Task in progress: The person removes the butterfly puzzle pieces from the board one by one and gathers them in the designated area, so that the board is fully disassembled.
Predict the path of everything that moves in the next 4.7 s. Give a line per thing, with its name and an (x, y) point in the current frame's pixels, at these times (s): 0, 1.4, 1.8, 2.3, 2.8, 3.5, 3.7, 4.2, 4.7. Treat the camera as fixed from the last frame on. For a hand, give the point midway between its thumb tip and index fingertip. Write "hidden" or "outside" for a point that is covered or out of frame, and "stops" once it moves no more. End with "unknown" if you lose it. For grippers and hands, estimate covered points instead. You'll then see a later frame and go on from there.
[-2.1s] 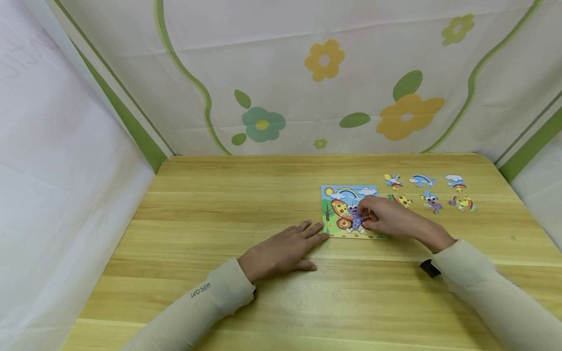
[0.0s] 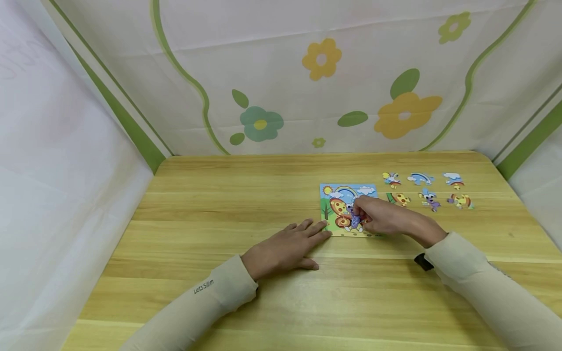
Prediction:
purple butterfly lower body puzzle piece: (352, 225) (352, 223) (353, 222) (368, 219) (406, 213) (434, 223) (435, 223) stops
right hand: (361, 224) (359, 224) (360, 222) (377, 217) (415, 213) (446, 221) stops

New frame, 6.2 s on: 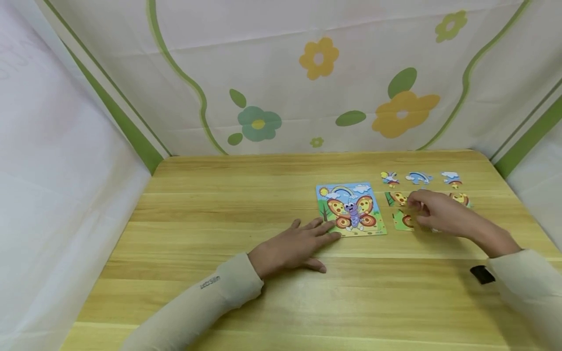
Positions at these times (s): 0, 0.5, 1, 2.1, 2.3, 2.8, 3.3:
right hand: (414, 214) (379, 214) (365, 221) (366, 226) stops

